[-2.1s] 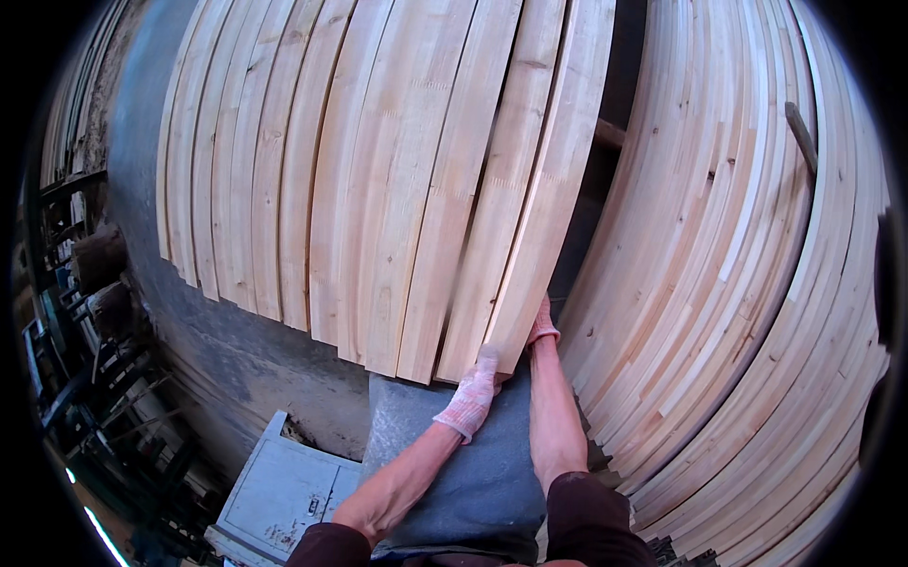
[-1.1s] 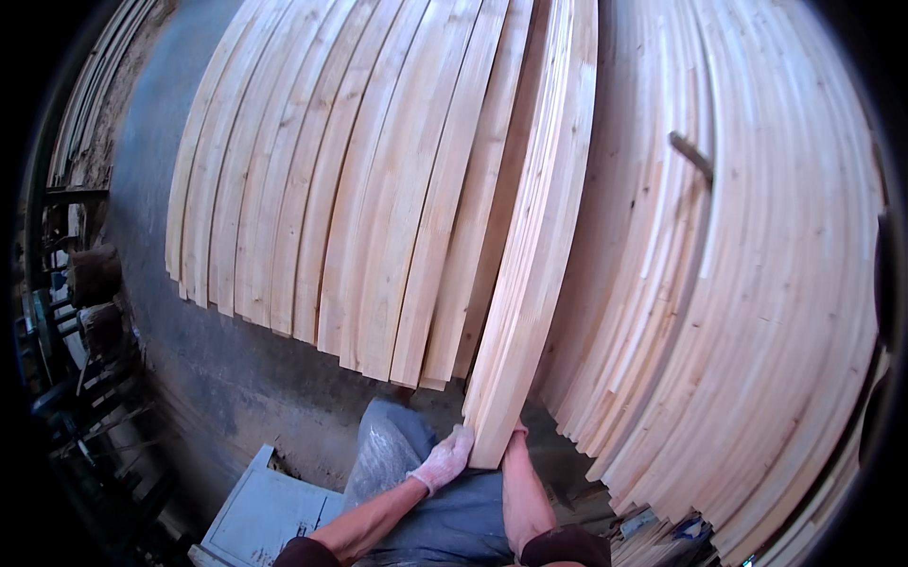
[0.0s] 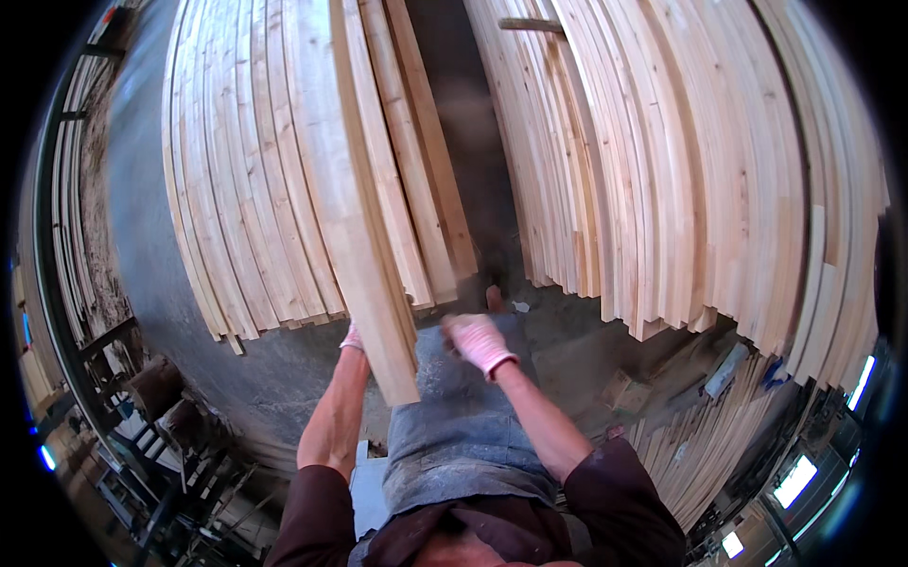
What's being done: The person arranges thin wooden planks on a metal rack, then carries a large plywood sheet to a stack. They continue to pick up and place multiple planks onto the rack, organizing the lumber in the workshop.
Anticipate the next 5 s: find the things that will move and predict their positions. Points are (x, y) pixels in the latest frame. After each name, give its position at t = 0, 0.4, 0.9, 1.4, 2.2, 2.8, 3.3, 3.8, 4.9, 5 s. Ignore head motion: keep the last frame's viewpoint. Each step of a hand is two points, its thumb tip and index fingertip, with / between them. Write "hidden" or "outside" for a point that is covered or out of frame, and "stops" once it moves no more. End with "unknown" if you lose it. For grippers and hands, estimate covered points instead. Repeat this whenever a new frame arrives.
bundle of long wooden planks: (348, 177) (341, 198) (316, 216) (295, 237) (292, 230) (290, 226) (344, 107) (344, 47) (227, 64) (218, 68)
single long wooden plank: (433, 142) (433, 142) (451, 163) (462, 178) (479, 170) (479, 168) hidden hidden hidden hidden
left hand: (379, 287)/(402, 290) (371, 288)/(400, 293) (372, 316)/(401, 321) (356, 336)/(392, 338) unknown
right hand: (450, 317)/(451, 328) (468, 272)/(485, 269) (460, 279)/(474, 276) (470, 303)/(480, 300) (486, 301)/(496, 300) (487, 295)/(494, 294) (419, 329)/(425, 337) (424, 293)/(394, 310) (322, 234)/(304, 237) (317, 232)/(300, 236)

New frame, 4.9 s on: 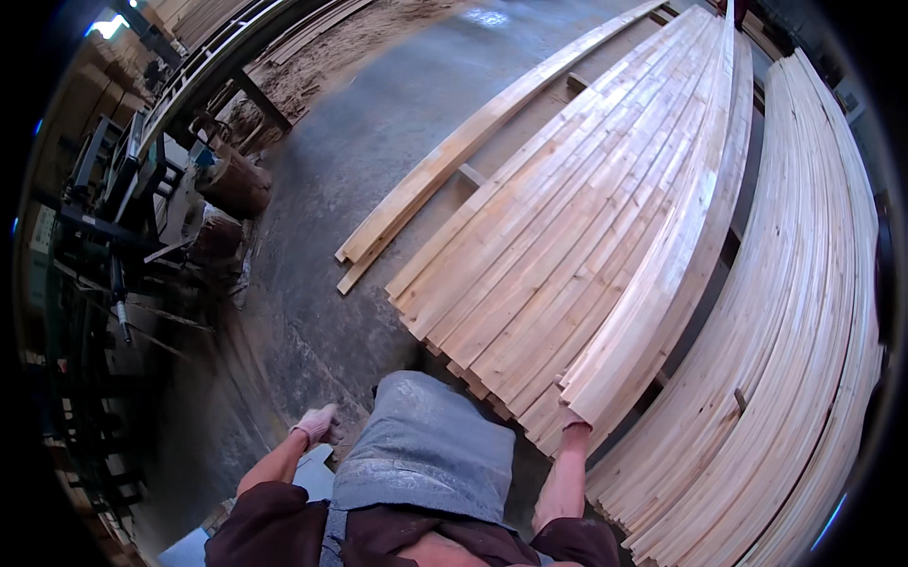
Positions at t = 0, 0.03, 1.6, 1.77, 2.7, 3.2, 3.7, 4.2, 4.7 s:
bundle of long wooden planks: (674, 248) (669, 240) (356, 35) (343, 20) outside (270, 1) (272, 4) (282, 8) (201, 35)
left hand: (337, 406)/(341, 422) (323, 406)/(329, 423) (265, 121)/(271, 141) (242, 116)/(246, 135) (241, 61)/(243, 69) (198, 48)/(199, 51) (202, 51)/(204, 56) (211, 50)/(215, 55) (200, 27)/(197, 31)
right hand: (594, 387)/(575, 370) (593, 384)/(575, 367) (259, 164)/(263, 168) (292, 101)/(288, 118) (286, 43)/(278, 45) (223, 22)/(218, 33) (227, 20)/(222, 35) outside (234, 10)/(231, 5)

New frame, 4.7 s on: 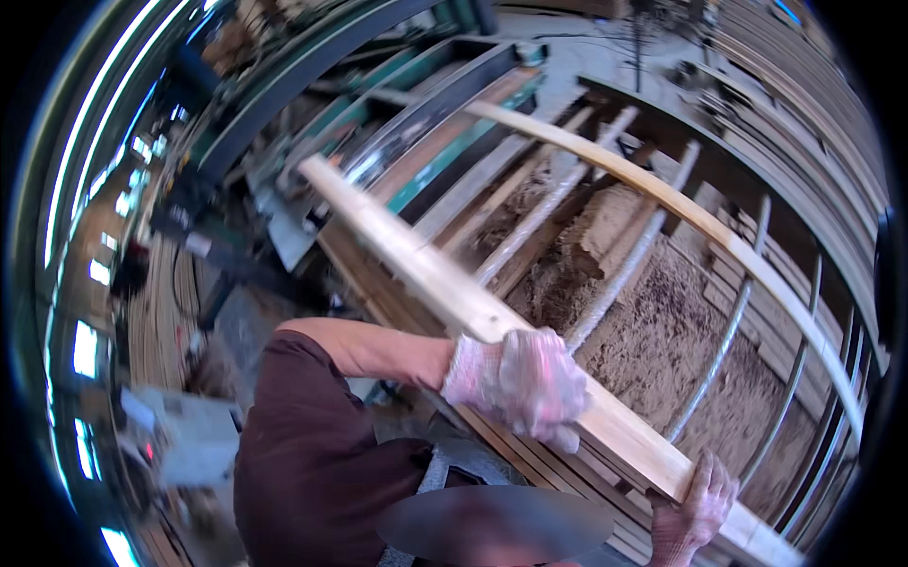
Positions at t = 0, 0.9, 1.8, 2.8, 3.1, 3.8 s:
bundle of long wooden planks: (567, 390) (566, 333) (618, 349) (624, 389) (606, 359) (583, 342)
left hand: (568, 424)/(567, 394) (580, 369)/(581, 386) (636, 450)/(615, 448) (535, 436)/(533, 415) (557, 420)/(558, 375) (578, 403)/(591, 349)
right hand: (660, 490)/(707, 455) (678, 465)/(727, 392) (743, 447)/(764, 427) (647, 485)/(677, 442) (659, 478)/(693, 433) (658, 464)/(689, 431)

